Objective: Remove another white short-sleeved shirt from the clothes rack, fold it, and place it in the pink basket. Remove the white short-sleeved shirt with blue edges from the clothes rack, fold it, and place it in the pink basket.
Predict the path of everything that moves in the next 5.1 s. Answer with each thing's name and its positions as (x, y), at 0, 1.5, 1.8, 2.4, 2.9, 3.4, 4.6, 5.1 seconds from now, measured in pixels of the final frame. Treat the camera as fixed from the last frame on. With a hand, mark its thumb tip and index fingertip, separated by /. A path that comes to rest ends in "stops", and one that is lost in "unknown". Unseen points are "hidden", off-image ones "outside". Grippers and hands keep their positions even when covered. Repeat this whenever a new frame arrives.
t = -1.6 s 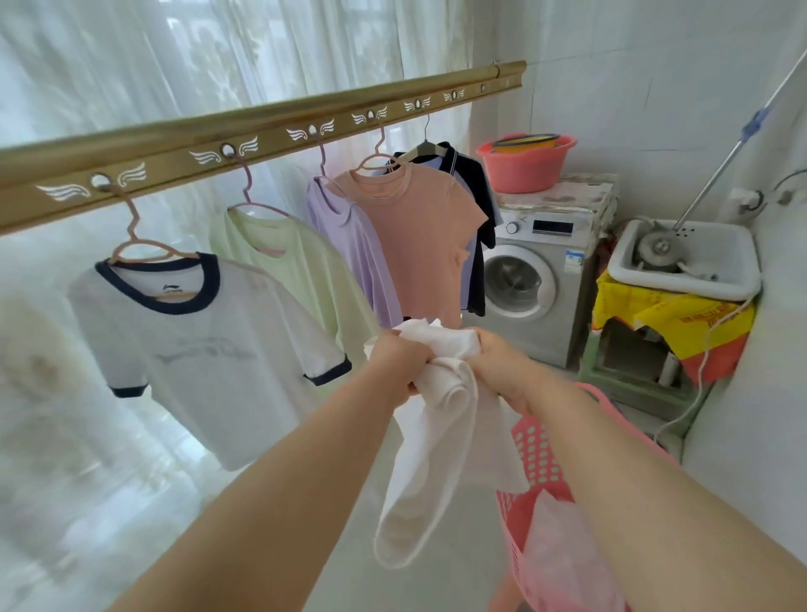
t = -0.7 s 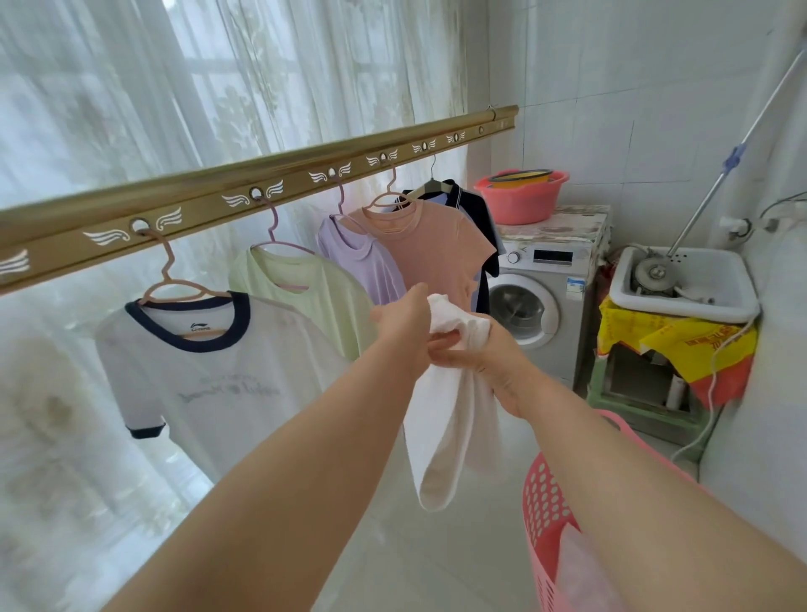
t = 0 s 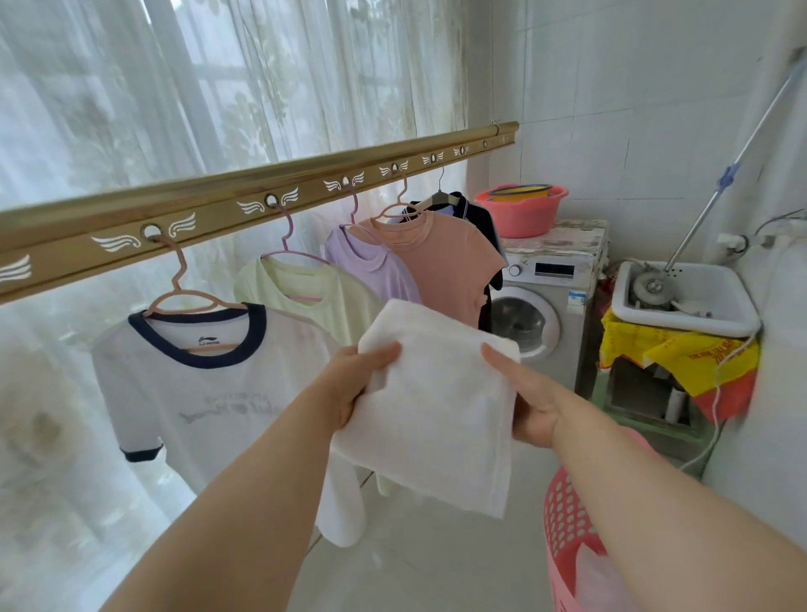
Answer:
plain white short-sleeved shirt: (432, 404) (524, 409) (561, 441) (668, 543) (654, 570) (642, 552) hidden hidden
left hand: (402, 352)/(397, 359) (443, 395)/(449, 424) (514, 411)/(510, 413) (615, 522)/(601, 488) (592, 554)/(581, 534) (580, 517)/(589, 510) (310, 460)/(316, 464) (194, 374)/(200, 381)
right hand: (477, 348)/(459, 363) (559, 395)/(568, 387) (589, 426)/(583, 425) (728, 578)/(733, 565) outside (658, 553)/(647, 552) (380, 375)/(374, 377) (267, 315)/(269, 297)

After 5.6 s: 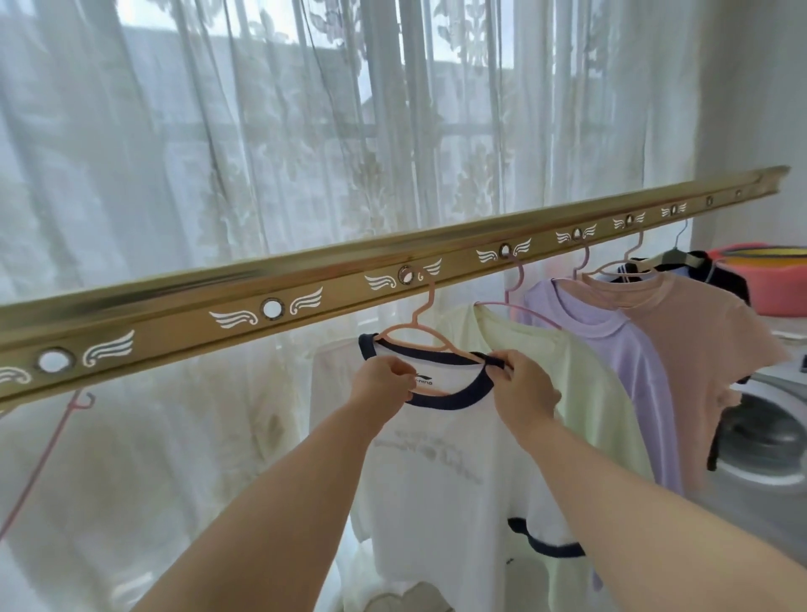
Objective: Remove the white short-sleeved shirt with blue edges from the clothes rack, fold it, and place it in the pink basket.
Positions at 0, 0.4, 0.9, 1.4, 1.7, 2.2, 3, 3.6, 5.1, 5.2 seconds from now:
white shirt with navy trim: (435, 473) (423, 473) (404, 468) (452, 547) (460, 605) outside outside outside outside outside
orange plastic hanger: (417, 328) (421, 327) (434, 308) (412, 403) (424, 436) (382, 465) (332, 440) (206, 525) outside outside
left hand: (407, 372)/(415, 373) (399, 348)/(407, 345) (399, 351)/(410, 347) (405, 398)/(401, 400) (424, 436)/(417, 443) (344, 458)/(355, 458) (304, 433)/(310, 431) (158, 546)/(173, 540) outside outside
right hand: (498, 362)/(488, 359) (487, 382)/(480, 373) (478, 387)/(473, 376) (485, 423)/(478, 418) (493, 447)/(494, 441) (548, 489)/(529, 469) (448, 498)/(452, 510) (336, 546)/(340, 556) (249, 556)/(246, 561) (272, 544)/(271, 548)

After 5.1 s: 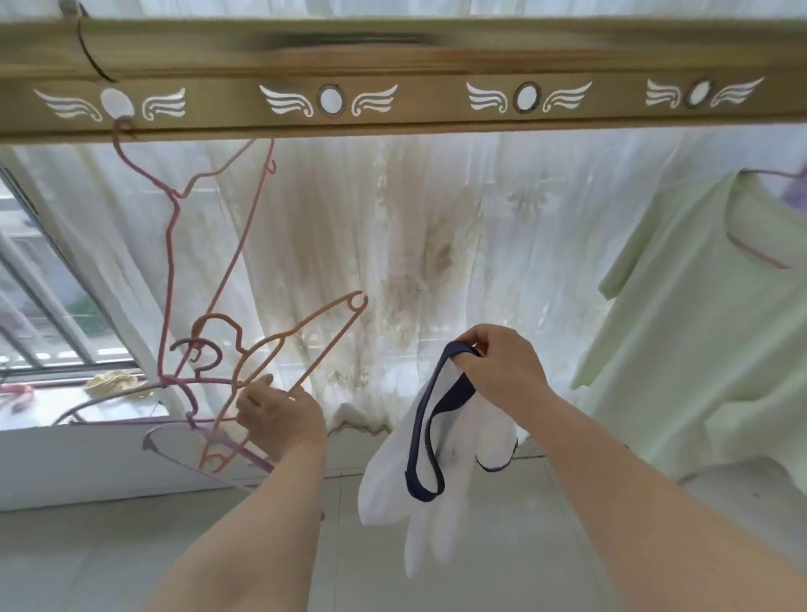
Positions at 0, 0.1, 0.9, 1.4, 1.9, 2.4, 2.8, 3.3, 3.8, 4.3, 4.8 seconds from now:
white shirt with navy trim: (435, 454) (450, 454) outside outside outside outside outside outside outside outside outside
left hand: (297, 389)/(269, 382) (349, 381)/(341, 386) (652, 420)/(671, 433) outside outside outside outside outside outside outside outside
right hand: (455, 346)/(452, 349) (476, 345)/(473, 348) outside outside outside outside outside outside outside outside outside

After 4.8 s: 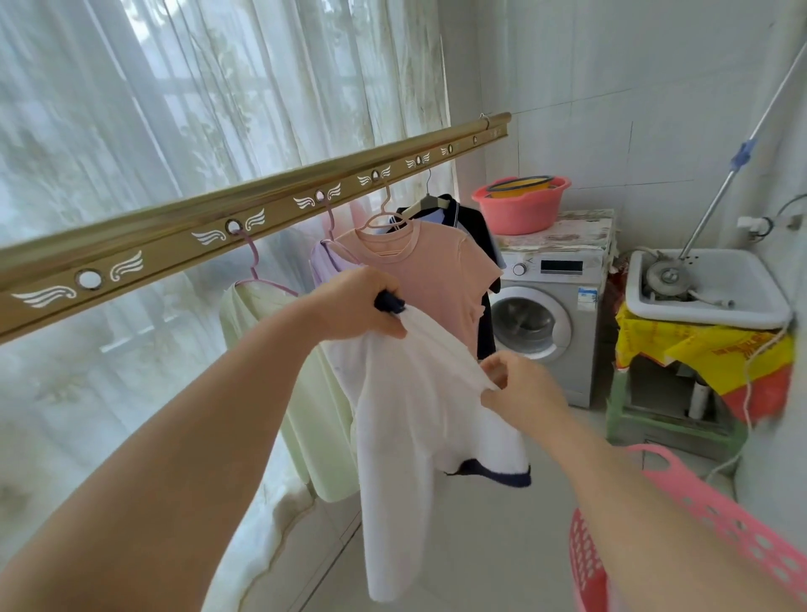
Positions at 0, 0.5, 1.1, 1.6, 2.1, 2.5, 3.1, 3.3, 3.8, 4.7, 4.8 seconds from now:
white shirt with navy trim: (416, 410) (410, 402) (433, 388) (636, 292) (762, 508) outside outside outside outside outside outside
left hand: (404, 331)/(395, 314) (388, 307)/(378, 285) (381, 293)/(375, 276) (532, 199)/(535, 189) (663, 430)/(660, 421) outside outside (596, 611)/(557, 543) (568, 605)/outside outside outside
right hand: (482, 397)/(479, 377) (444, 408)/(441, 411) (541, 329)/(531, 317) (794, 231)/(772, 221) outside outside outside outside outside outside outside

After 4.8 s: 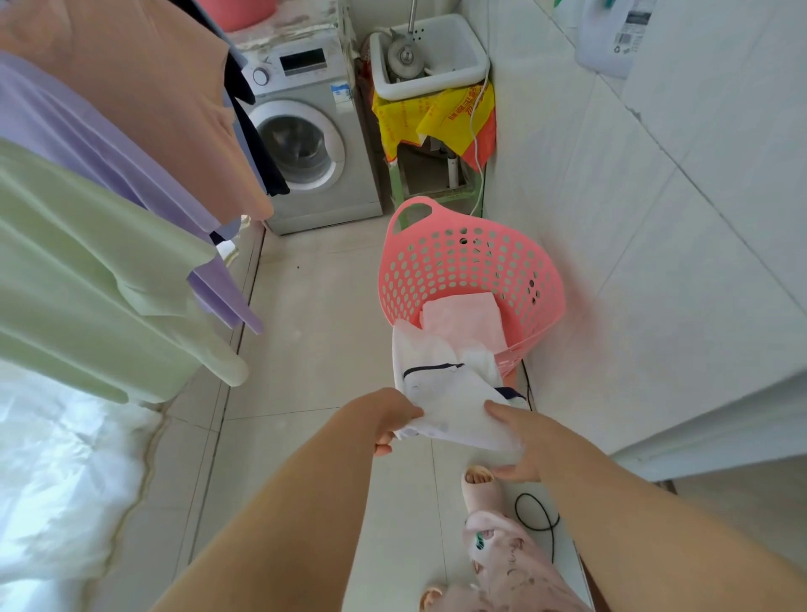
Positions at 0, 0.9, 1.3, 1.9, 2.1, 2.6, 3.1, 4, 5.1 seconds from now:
white shirt with navy trim: (451, 397) (409, 274) (348, 248) (314, 361) (291, 367) (290, 360) (258, 343) (237, 355) (216, 363)
left hand: (413, 415)/(404, 426) (372, 327)/(324, 255) (316, 325)/(312, 313) (239, 338)/(217, 338) (231, 312)/(247, 275) (271, 224)/(210, 266) (179, 286)/(216, 260) (81, 285)/(115, 323) (107, 272)/(145, 276)
right hand: (479, 408)/(491, 423) (384, 203)/(371, 204) (330, 97)/(298, 85) (303, 290)/(270, 285) (268, 291)/(251, 275) (280, 215)/(249, 250) (271, 226)/(256, 239) (241, 279)/(227, 271) (352, 195)/(306, 247)

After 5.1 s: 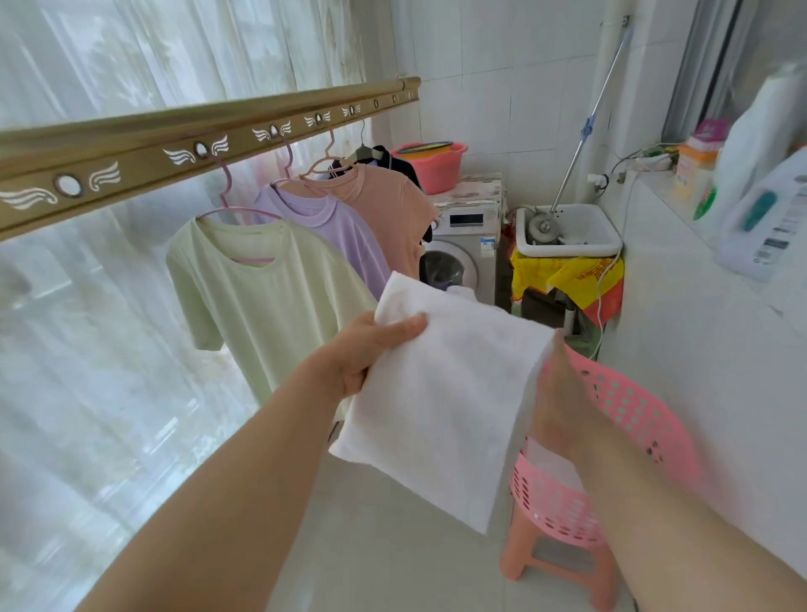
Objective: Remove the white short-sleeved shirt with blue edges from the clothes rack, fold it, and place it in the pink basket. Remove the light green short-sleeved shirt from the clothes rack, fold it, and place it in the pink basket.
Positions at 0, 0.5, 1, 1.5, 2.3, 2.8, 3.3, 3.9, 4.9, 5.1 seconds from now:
white shirt with navy trim: (444, 397) (484, 382) (554, 415) (587, 425) (569, 426) (569, 426) hidden hidden hidden hidden
light green short-sleeved shirt: (271, 303) (271, 303) (271, 303) (271, 303) (271, 303) (271, 303) (271, 303) (270, 267) (278, 251) (292, 272)
mauve pink hanger: (228, 208) (228, 208) (228, 208) (228, 208) (228, 208) (228, 208) (228, 208) (226, 210) (246, 208) (255, 231)
left hand: (427, 326)/(424, 334) (451, 387)/(446, 383) (523, 408)/(511, 402) (545, 427)/(536, 410) (512, 420)/(518, 419) (436, 396)/(443, 394) (309, 352)/(317, 344) (231, 234)/(239, 227) (236, 201)/(234, 200) (250, 223)/(244, 227)
right hand: (560, 318)/(501, 343) (508, 378)/(500, 374) (583, 423)/(573, 408) (625, 444)/(626, 432) (580, 435)/(575, 438) (491, 384)/(483, 381) (380, 271)/(370, 272) (286, 217)/(279, 218) (304, 208)/(295, 201) (305, 219)/(300, 213)

